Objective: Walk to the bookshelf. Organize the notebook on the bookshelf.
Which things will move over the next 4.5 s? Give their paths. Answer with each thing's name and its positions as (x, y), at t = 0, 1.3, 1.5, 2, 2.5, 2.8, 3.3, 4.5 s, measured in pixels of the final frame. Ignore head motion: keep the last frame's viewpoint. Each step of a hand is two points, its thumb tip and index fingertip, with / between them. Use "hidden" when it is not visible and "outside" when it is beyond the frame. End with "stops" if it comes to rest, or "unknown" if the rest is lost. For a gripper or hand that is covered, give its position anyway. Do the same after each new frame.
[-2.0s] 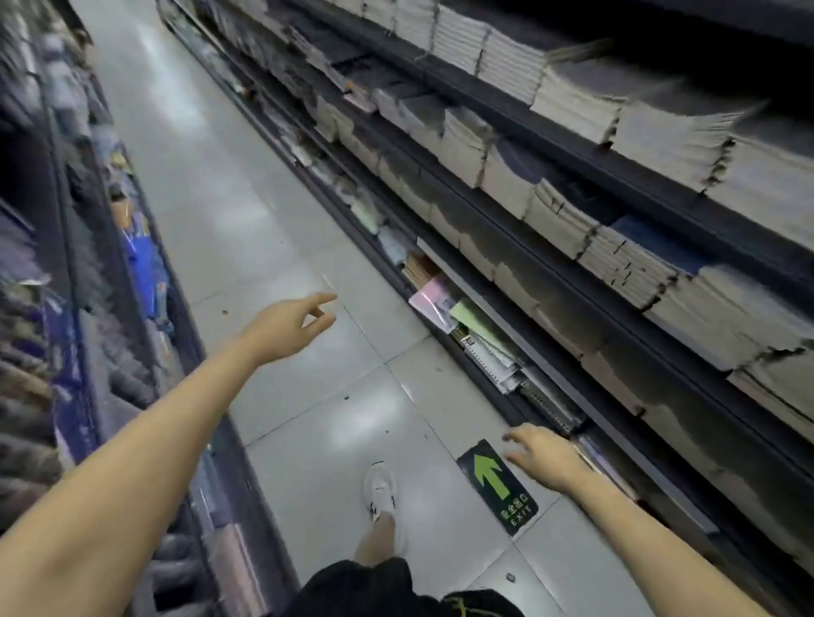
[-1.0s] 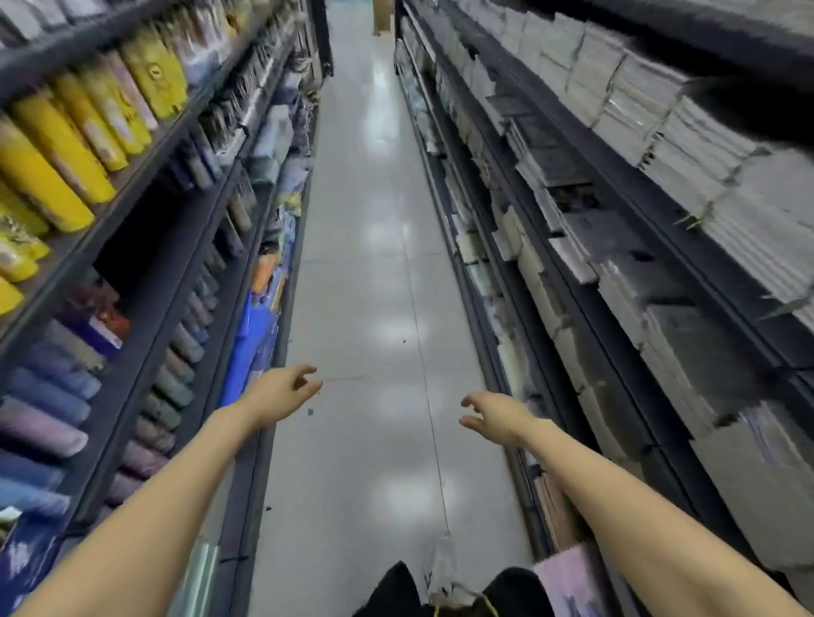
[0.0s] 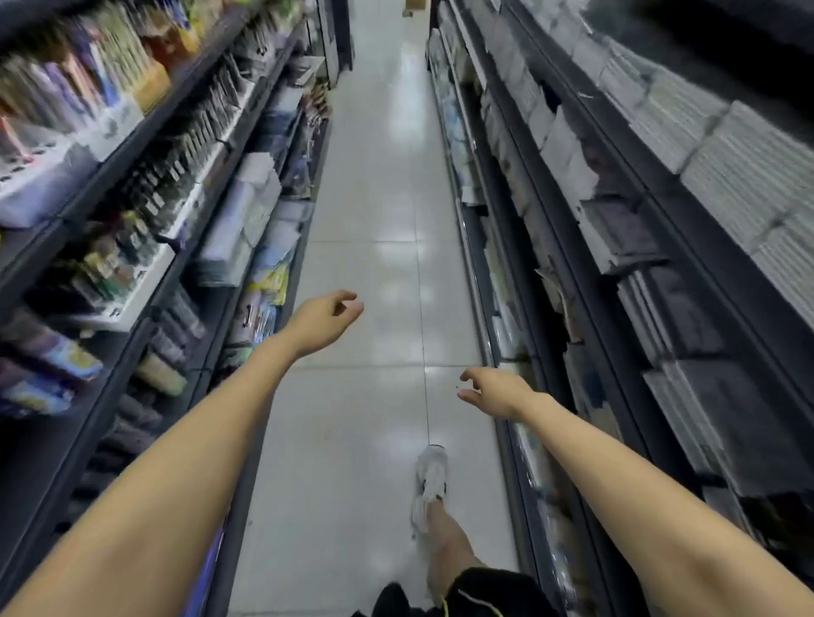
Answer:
left hand: (358, 306)/(353, 300) (362, 26)/(362, 31) (370, 2)/(369, 7) outside outside outside outside outside
right hand: (457, 390)/(463, 375) (400, 76)/(404, 80) (406, 50)/(410, 54) (413, 12)/(418, 16) outside outside outside outside

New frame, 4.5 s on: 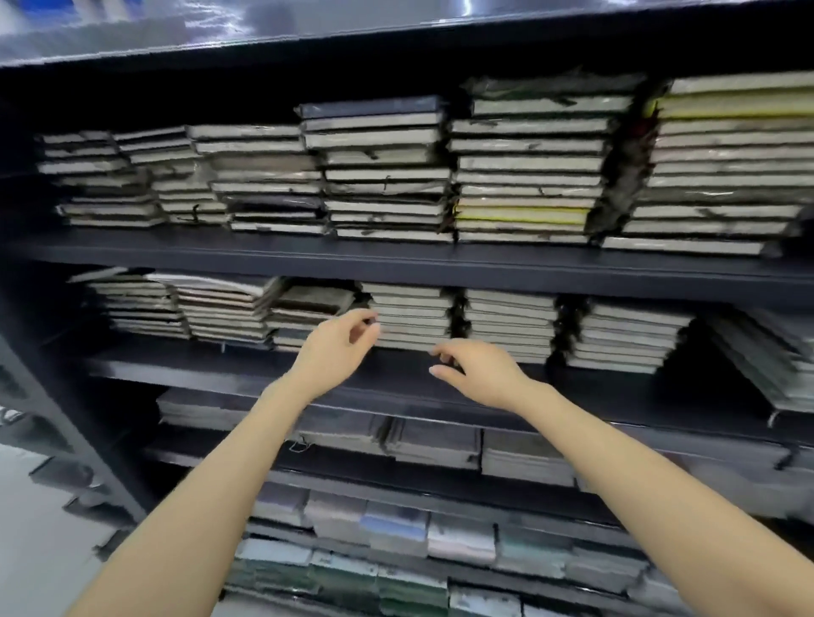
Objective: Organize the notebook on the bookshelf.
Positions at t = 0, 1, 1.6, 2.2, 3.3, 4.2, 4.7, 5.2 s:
black B5 notebook in plastic wrap: (744, 84) (744, 84) (751, 99) outside (812, 261) stops
yellow notebook: (738, 106) (738, 106) (738, 106) (738, 106) (718, 112) (764, 122) outside outside
dark red B5 notebook in plastic wrap: hidden (780, 120) (780, 120) (780, 120) (780, 120) outside outside outside
dark red B5 notebook in plastic wrap: hidden (778, 133) (778, 133) (778, 133) (778, 133) outside outside outside
left hand: (378, 325)/(378, 313) (703, 110)/(653, 57) (741, 67)/(706, 63) outside (733, 81)/(657, 80) (766, 109)/(717, 100) outside/(789, 99) outside
right hand: (430, 363)/(426, 346) outside outside outside outside outside outside outside

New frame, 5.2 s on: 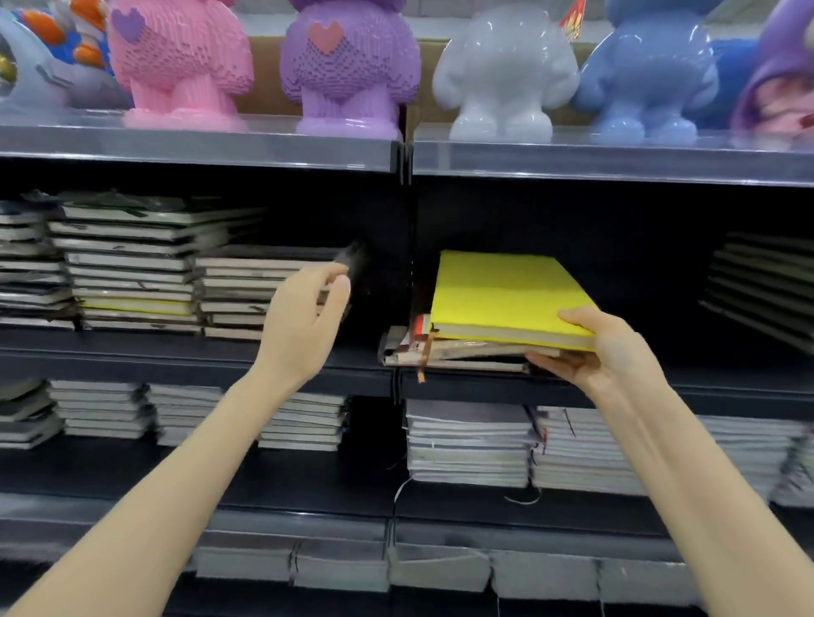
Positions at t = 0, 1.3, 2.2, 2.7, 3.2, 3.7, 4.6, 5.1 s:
black B5 notebook in plastic wrap: (404, 350) (404, 350) (404, 350) (440, 339) (450, 361) stops
yellow notebook: (506, 299) (578, 329) (659, 330) (681, 348) stops
dark red B5 notebook in plastic wrap: (471, 346) (563, 331) (624, 318) (622, 318) (587, 289) (477, 318) (448, 326) (447, 345)
dark red B5 notebook in plastic wrap: (471, 356) (625, 356) (621, 336) (621, 336) (621, 336) (621, 336) (517, 290) (455, 308)
left hand: (342, 277)/(349, 265) (533, 321)/(529, 310) (608, 353)/(581, 331) (492, 309)/(485, 292) (422, 292)/(432, 283) (443, 308)/(446, 314) (427, 315)/(423, 283) (424, 312)/(421, 294)
right hand: (550, 319)/(552, 317) (635, 341)/(616, 324) (667, 340)/(635, 322) (643, 355)/(607, 315) (575, 293)/(564, 322) (476, 328)/(466, 315) (491, 307)/(491, 325) (466, 330)/(460, 304)

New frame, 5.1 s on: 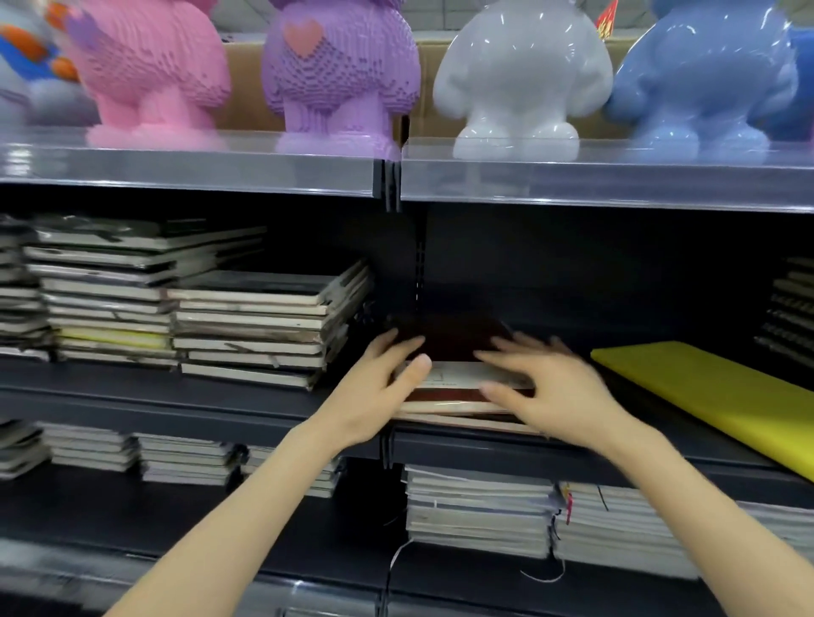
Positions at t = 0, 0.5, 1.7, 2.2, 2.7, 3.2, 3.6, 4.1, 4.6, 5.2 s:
dark red B5 notebook in plastic wrap: (455, 365) (438, 365) (407, 395) stops
bunch of wrapped notebooks with black B5 cover: (265, 295) (265, 295) (245, 305) (253, 324) (258, 396) (405, 408) (593, 268) (598, 294) (617, 305) (649, 331)
left hand: (423, 360)/(423, 332) (424, 382)/(428, 353) (165, 283)/(174, 278) (187, 298)/(185, 306) (205, 403)/(208, 427) (339, 532)/(269, 404) (530, 355)/(457, 272) (543, 327)/(466, 251) (568, 314)/(520, 248) (578, 320)/(507, 215)
right hand: (474, 382)/(468, 346) (471, 373)/(468, 367) (289, 329)/(290, 299) (293, 288)/(323, 319) (297, 389)/(318, 373) (508, 532)/(578, 388) (650, 360)/(710, 263) (643, 364)/(697, 291) (684, 337)/(730, 259) (725, 343)/(757, 299)

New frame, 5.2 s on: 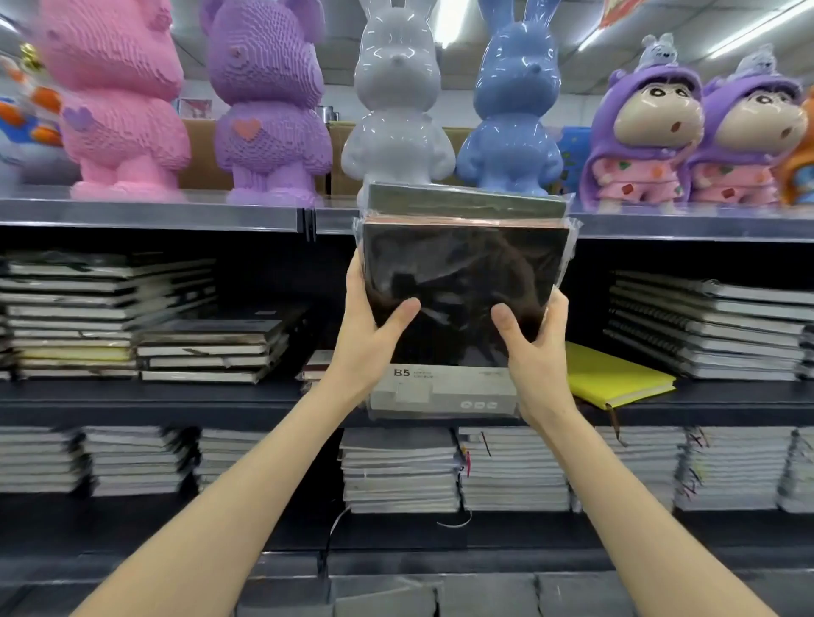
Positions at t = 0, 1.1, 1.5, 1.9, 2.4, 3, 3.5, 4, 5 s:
bunch of wrapped notebooks with black B5 cover: (458, 305) (398, 360) (400, 361) (385, 352) (374, 342) (377, 346) (363, 347) stops
brown notebook in plastic wrap: (223, 326) (223, 326) (223, 326) (223, 326) (223, 326) (223, 326) (223, 326) (221, 324) (204, 343)
left hand: (416, 300)/(373, 242) (346, 323)/(321, 317) (356, 380)/(359, 341) (358, 381)/(362, 336) (347, 369)/(351, 324) (335, 384)/(348, 325) (235, 348)/(225, 322) (184, 347)/(178, 337) (137, 377)/(138, 348)
right hand: (493, 308)/(519, 286) (415, 333)/(437, 338) (423, 321)/(443, 319) (405, 378)/(407, 336) (393, 361)/(398, 325) (411, 386)/(413, 333) (314, 341)/(328, 315) (225, 341)/(249, 326) (209, 378)/(246, 334)

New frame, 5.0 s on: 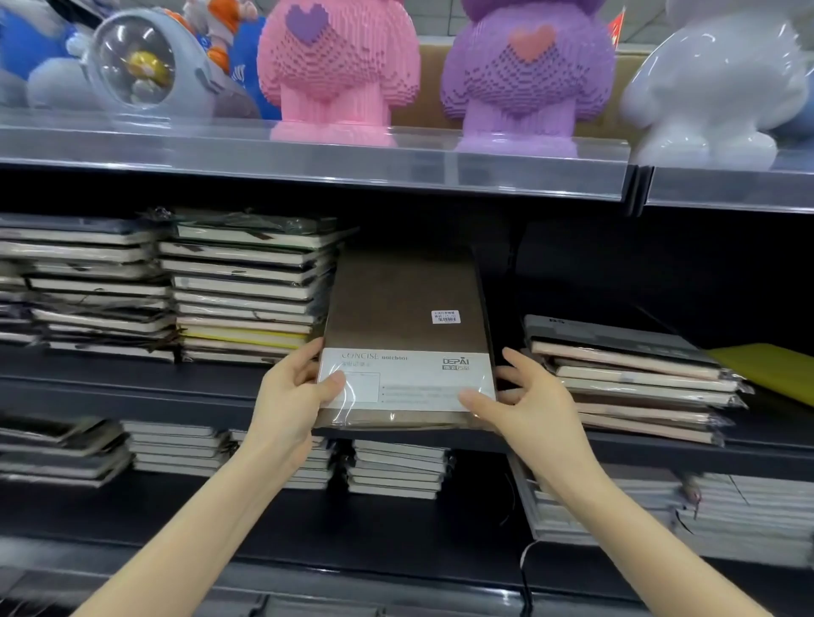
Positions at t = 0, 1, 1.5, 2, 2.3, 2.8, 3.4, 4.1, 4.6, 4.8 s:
yellow notebook: (769, 371) (769, 371) (769, 371) (769, 371) (769, 371) (786, 457) (768, 446) (735, 377) stops
brown notebook in plastic wrap: (407, 337) outside outside outside outside outside outside outside hidden hidden
small stack of dark wrapped notebooks: (437, 361) (437, 361) (437, 361) (437, 361) (437, 361) (437, 361) (437, 361) (437, 361) (402, 341) (396, 342)
left hand: (341, 378)/(332, 339) outside (730, 392)/(659, 379) outside outside outside outside (529, 375)/(527, 374) (367, 376)/(368, 339) (380, 357)/(364, 332)
right hand: (455, 393)/(483, 334) outside outside outside outside outside outside (715, 387)/(687, 377) (415, 351)/(421, 317) (418, 366)/(422, 328)

